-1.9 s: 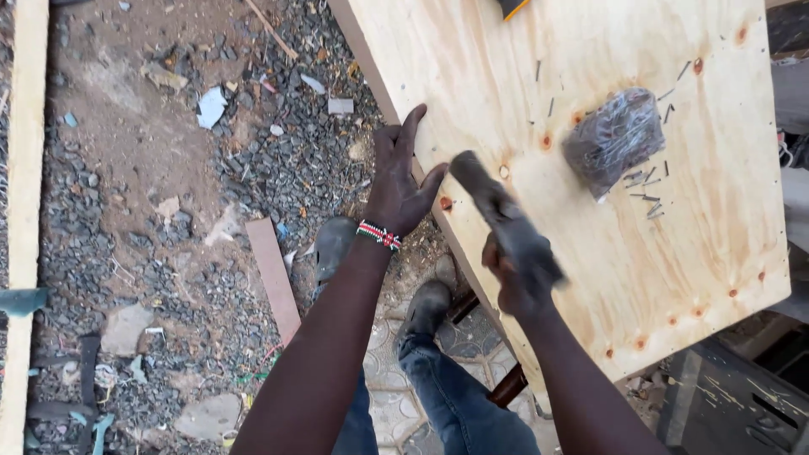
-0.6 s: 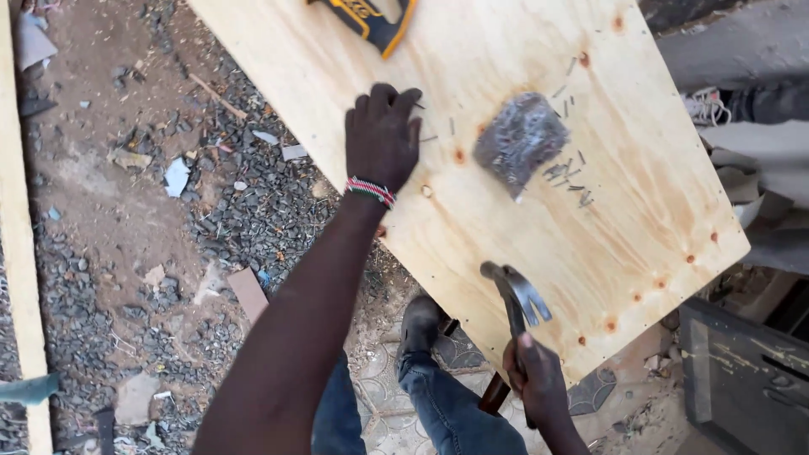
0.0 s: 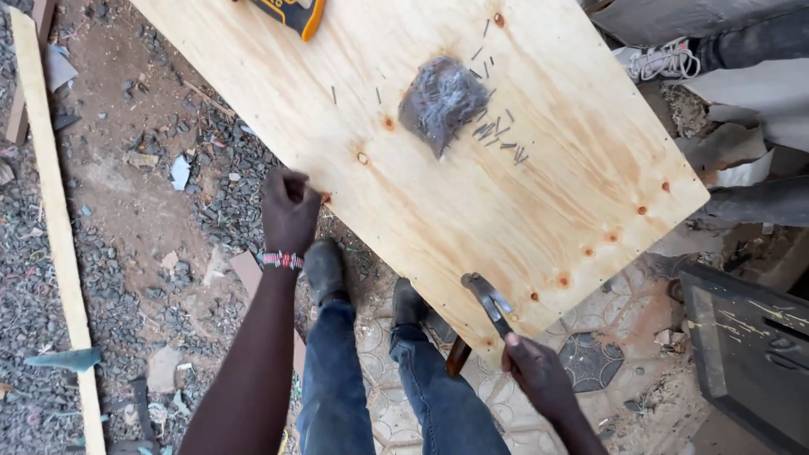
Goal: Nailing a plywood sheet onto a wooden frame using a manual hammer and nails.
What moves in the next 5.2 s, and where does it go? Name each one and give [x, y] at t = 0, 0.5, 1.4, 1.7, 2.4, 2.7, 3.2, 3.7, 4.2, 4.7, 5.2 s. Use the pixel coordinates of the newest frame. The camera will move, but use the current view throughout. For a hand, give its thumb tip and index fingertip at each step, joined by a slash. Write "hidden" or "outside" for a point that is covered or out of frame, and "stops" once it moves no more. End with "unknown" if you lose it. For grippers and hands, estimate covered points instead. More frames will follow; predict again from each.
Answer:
claw hammer: [498, 321] [506, 333] [444, 317] [400, 269] [404, 257] [390, 248] [418, 248] [416, 250] [506, 287] [514, 282] [508, 277]
small steel nail: [320, 169] [337, 234] [346, 224] [353, 220] [358, 219] [353, 219] [353, 219] hidden hidden hidden hidden
left hand: [311, 192]/[304, 182] [342, 225]/[343, 215] [352, 222]/[356, 212] [357, 219]/[358, 210] [358, 216]/[362, 208] [357, 226]/[335, 186] [363, 232]/[340, 184] [330, 224]/[338, 189] [315, 118]/[310, 116] [359, 228]/[355, 218] [395, 384]/[394, 372]
right hand: [511, 336]/[508, 372] [515, 336]/[496, 375] [452, 328]/[434, 363] [411, 289]/[393, 317] [413, 280]/[394, 304] [398, 263]/[389, 290] [416, 254]/[410, 285] [428, 264]/[427, 290] [512, 304]/[503, 327] [522, 295]/[507, 317] [519, 293]/[508, 323]

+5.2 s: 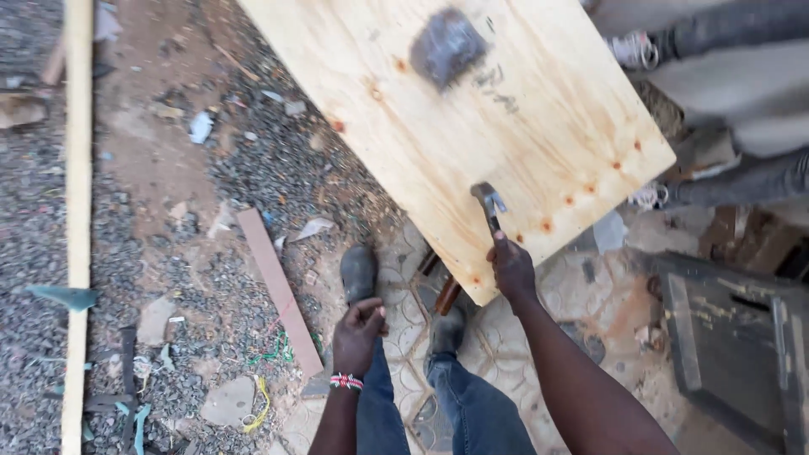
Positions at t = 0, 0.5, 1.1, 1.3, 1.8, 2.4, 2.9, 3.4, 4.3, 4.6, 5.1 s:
claw hammer: [492, 217] [460, 224] [334, 104] [317, 74] outside outside outside outside outside outside [384, 146]
left hand: [382, 310]/[382, 303] [258, 298]/[276, 291] [164, 11]/[172, 7] outside outside outside outside outside outside outside [365, 46]/[383, 41]
right hand: [501, 231]/[490, 263] [464, 231]/[466, 276] [335, 118]/[339, 148] [313, 84]/[316, 112] outside/[267, 31] outside outside outside outside outside/[277, 30] [382, 155]/[400, 177]

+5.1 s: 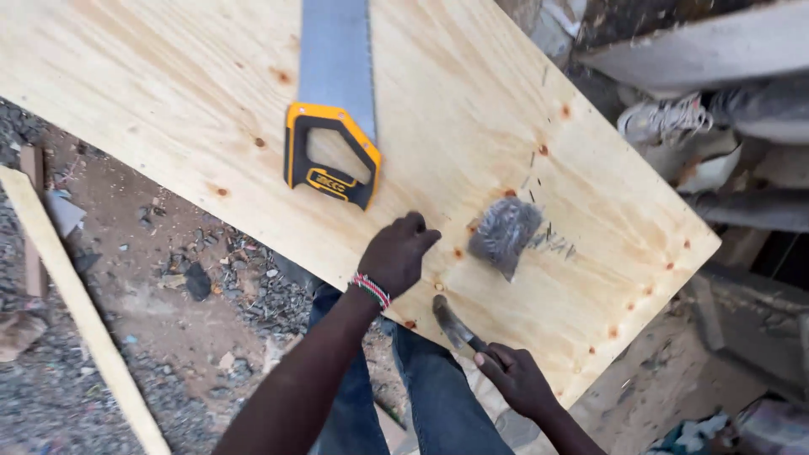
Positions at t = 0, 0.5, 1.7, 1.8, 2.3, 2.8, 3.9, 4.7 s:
claw hammer: [468, 337] [491, 339] [89, 190] [52, 165] outside outside outside [186, 135]
left hand: [422, 248]/[437, 235] [430, 237]/[428, 235] outside outside outside outside outside [133, 177]/[99, 132]
right hand: [474, 355]/[500, 375] [494, 354]/[495, 382] [150, 214]/[169, 255] [119, 189]/[139, 230] outside outside outside/[21, 67] [245, 208]/[253, 185]

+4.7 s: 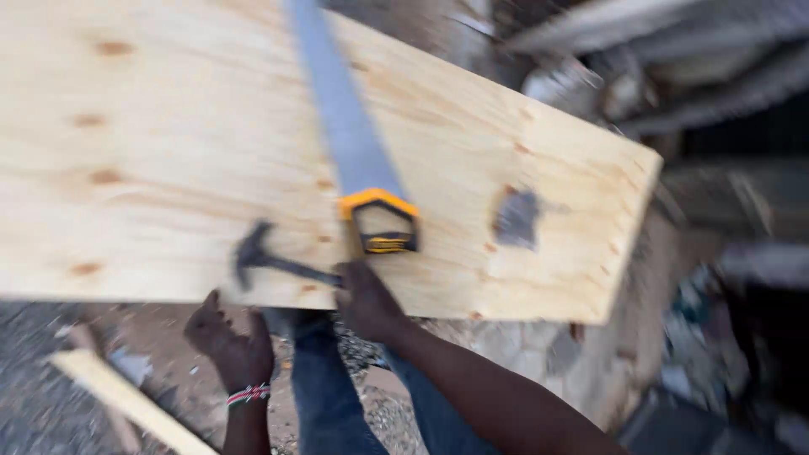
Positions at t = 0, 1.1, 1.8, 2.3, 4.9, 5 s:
claw hammer: [288, 265] [343, 266] [343, 266] [343, 266] hidden hidden
handful of loose nails: hidden [543, 205] [568, 215] hidden outside outside
left hand: [253, 313]/[214, 293] [414, 284]/[399, 266] [500, 242]/[492, 236] [443, 245]/[455, 242] outside outside
right hand: [338, 294]/[334, 275] [539, 205]/[545, 207] [559, 218]/[559, 218] [475, 278]/[462, 264] unknown

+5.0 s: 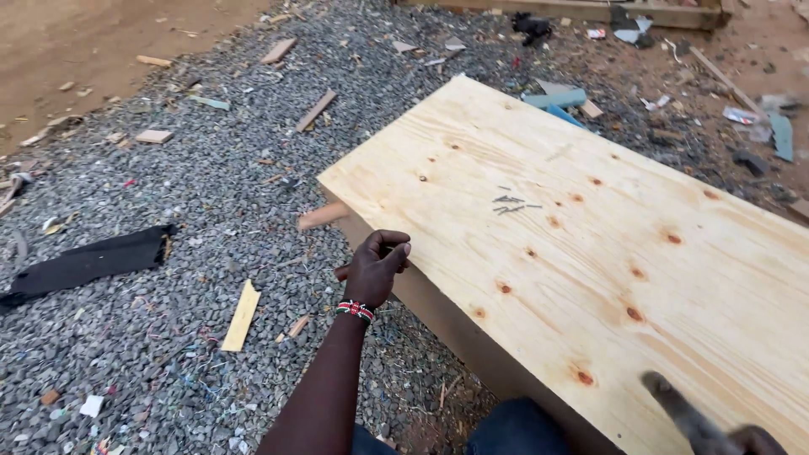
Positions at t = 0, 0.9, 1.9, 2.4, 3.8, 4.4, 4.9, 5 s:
claw hammer: hidden [542, 344] [482, 302] [502, 275] [492, 293] [471, 303] [643, 321] [658, 319]
small steel nail: [407, 246] [437, 273] [441, 275] [441, 275] [431, 286] hidden hidden hidden
left hand: [406, 247]/[405, 240] [436, 274]/[440, 273] [437, 277]/[438, 271] [438, 279]/[440, 272] [434, 290]/[432, 249] [428, 288]/[431, 247] [423, 254]/[432, 240] [453, 239]/[454, 231]

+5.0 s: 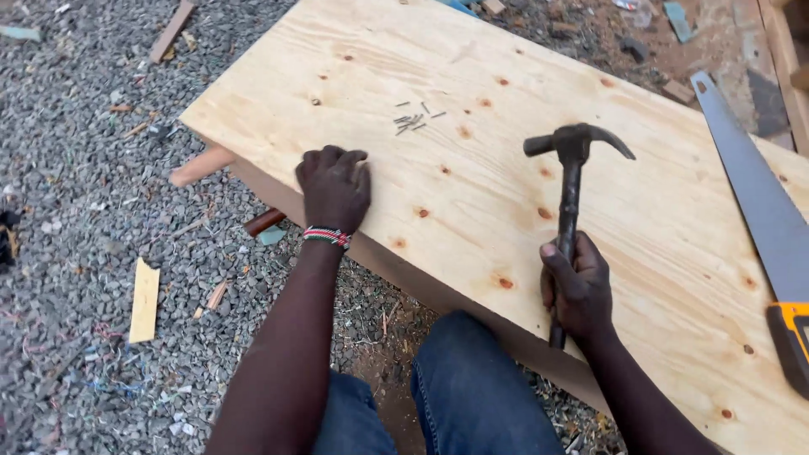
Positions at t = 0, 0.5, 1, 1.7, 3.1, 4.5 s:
claw hammer: [569, 212] [555, 206] [581, 206] [560, 221] [457, 271] [542, 255]
small steel nail: hidden hidden [303, 165] [398, 236] [396, 242] hidden
left hand: [363, 168]/[363, 158] [411, 129]/[408, 128] [306, 164]/[309, 144] [395, 237]/[398, 226] [395, 241]/[398, 234] [376, 196]/[374, 194]
right hand: [547, 246]/[545, 259] [544, 240]/[537, 251] [552, 242]/[553, 248] [536, 271]/[530, 262] [455, 278]/[469, 281] [537, 263]/[535, 279]

